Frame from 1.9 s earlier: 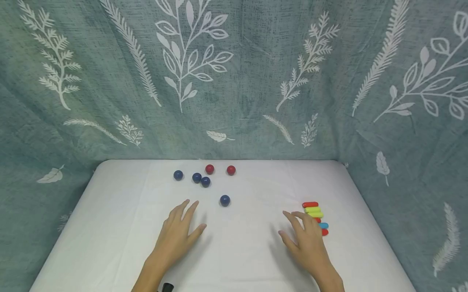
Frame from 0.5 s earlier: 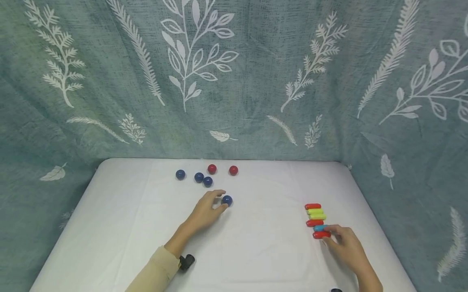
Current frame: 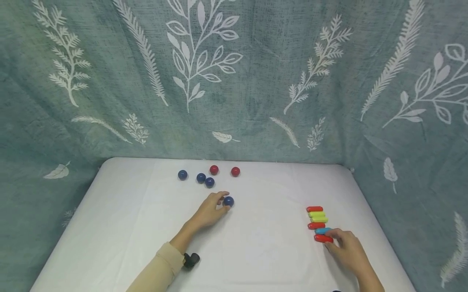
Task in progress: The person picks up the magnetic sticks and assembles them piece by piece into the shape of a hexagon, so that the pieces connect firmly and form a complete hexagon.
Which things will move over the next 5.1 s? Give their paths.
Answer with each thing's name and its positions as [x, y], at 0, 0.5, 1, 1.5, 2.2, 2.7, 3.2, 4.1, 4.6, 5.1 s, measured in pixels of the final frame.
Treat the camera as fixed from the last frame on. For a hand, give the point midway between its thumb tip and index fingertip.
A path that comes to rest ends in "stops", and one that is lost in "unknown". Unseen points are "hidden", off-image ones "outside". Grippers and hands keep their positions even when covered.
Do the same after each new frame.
dark blue magnetic ball: [229, 201] [228, 201] [227, 201] [223, 205] [203, 208] stops
red magnetic stick: [323, 238] [323, 240] [322, 240] [306, 230] [267, 213] [240, 210] [221, 211] [213, 211] stops
left hand: [235, 197] [235, 198] [234, 198] [229, 201] [210, 204] [206, 205] [207, 206] [207, 207] [214, 206] [217, 208]
right hand: [328, 236] [327, 237] [326, 238] [309, 228] [272, 212] [248, 209] [229, 209] [221, 208] stops

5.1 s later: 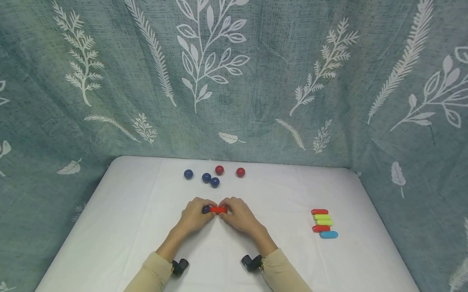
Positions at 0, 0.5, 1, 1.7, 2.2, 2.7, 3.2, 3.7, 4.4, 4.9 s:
red magnetic ball: [241, 172] [241, 172] [241, 172] [240, 172] [242, 173] [243, 189] [238, 208] [232, 211] [229, 212] [228, 211]
right hand: [225, 208] [225, 208] [237, 191] [246, 170] [247, 172] [248, 187] [243, 206] [237, 209] stops

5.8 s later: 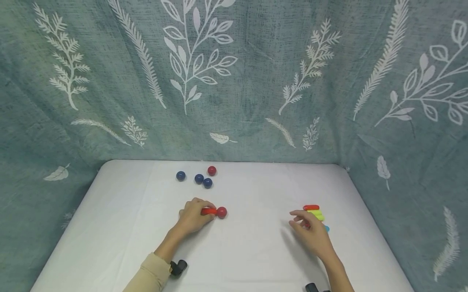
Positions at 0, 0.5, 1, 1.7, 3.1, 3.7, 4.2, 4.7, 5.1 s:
red magnetic ball: [222, 213] [221, 213] [222, 212] [221, 212] [221, 212] [221, 212] [214, 212] [207, 213] [206, 214]
light blue magnetic stick: [327, 229] [327, 229] [320, 230] [318, 231] [239, 212] [234, 212] [227, 213] [218, 212] [217, 213]
right hand: [293, 215] [325, 218] [325, 226] [324, 230] [248, 210] [242, 210] [236, 210] [227, 209] [227, 209]

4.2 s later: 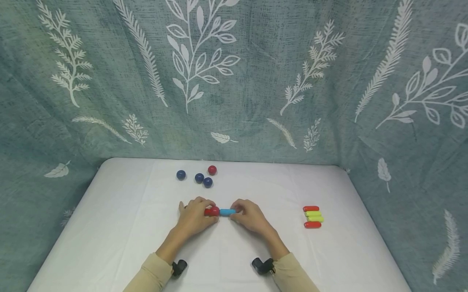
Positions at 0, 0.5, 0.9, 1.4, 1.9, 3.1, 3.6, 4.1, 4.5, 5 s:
red magnetic stick: [206, 212] hidden hidden hidden hidden hidden hidden hidden [182, 217] [182, 215]
light blue magnetic stick: [227, 213] [218, 212] [218, 212] [218, 212] [218, 213] [218, 213] [218, 214] [218, 214] [214, 215] [213, 216]
dark blue magnetic ball: [208, 182] [208, 182] [208, 182] [208, 182] [208, 182] [228, 202] [232, 213] [232, 213] [225, 215] [224, 216]
right hand: [236, 210] [227, 209] [227, 209] [227, 198] [219, 181] [234, 198] [239, 210] [237, 210] [231, 211] [231, 212]

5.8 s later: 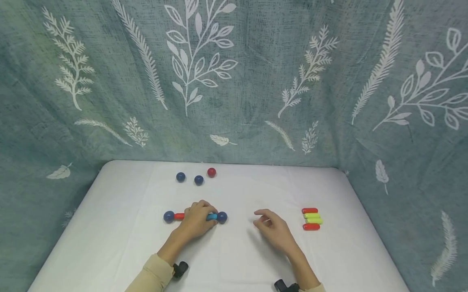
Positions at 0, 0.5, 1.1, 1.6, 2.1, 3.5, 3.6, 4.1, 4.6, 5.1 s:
dark blue magnetic ball: [169, 217] [169, 216] [169, 217] [169, 216] [169, 216] [168, 217] [168, 217] [160, 217] [153, 220] [153, 220]
red magnetic stick: [181, 217] [180, 216] [181, 216] [180, 216] [180, 216] [180, 216] [180, 216] [174, 217] [167, 218] [168, 219]
dark blue magnetic ball: [222, 217] [222, 217] [222, 217] [222, 218] [222, 217] [221, 217] [221, 217] [214, 216] stops
red magnetic stick: [312, 226] [311, 227] [311, 227] [311, 233] [276, 226] [234, 217] [234, 217] [227, 215] [220, 217] [221, 217]
right hand: [259, 214] [294, 218] [315, 225] [313, 230] [279, 224] [239, 215] [239, 215] [232, 214] [227, 207] [223, 172]

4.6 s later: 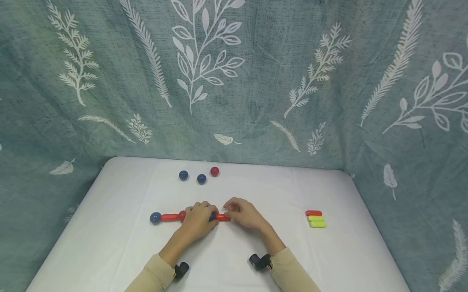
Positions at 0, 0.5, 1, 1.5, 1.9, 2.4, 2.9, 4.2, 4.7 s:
red magnetic ball: [214, 171] [214, 171] [215, 171] [223, 172] [239, 188] [242, 214] [241, 218] [235, 219] [235, 219]
right hand: [230, 207] [227, 172] [221, 169] [229, 172] [244, 187] [247, 213] [246, 216] [240, 217] [242, 217]

